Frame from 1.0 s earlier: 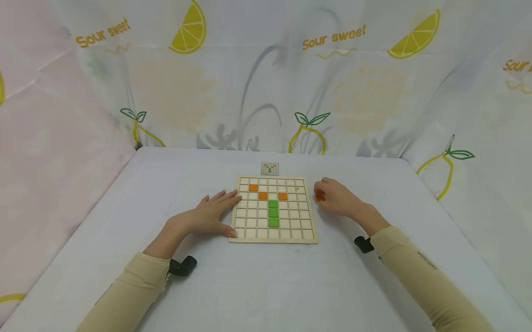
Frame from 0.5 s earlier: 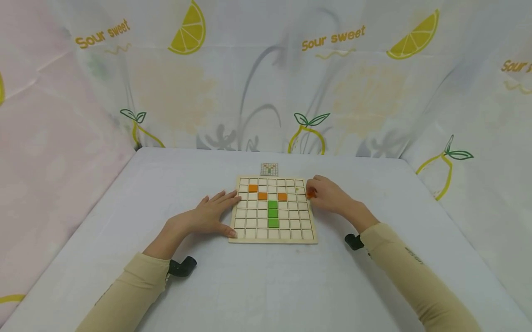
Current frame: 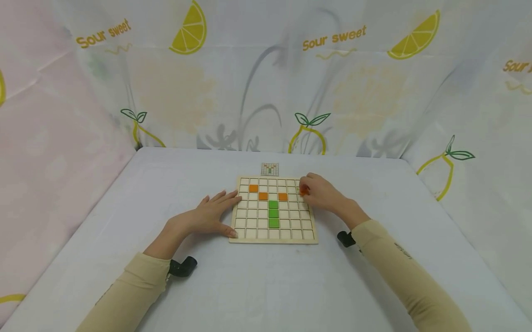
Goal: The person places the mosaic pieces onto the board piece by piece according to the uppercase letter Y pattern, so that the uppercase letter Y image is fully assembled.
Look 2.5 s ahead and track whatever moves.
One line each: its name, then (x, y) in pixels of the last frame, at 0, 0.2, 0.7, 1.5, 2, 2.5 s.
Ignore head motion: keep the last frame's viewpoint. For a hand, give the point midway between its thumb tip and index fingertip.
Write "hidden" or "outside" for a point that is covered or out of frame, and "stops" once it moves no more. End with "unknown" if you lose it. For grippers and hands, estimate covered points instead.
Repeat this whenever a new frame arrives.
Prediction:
orange square mosaic tile: (304, 190) (302, 189) (297, 186) (293, 188) (293, 189) hidden
right hand: (300, 195) (298, 193) (294, 191) stops

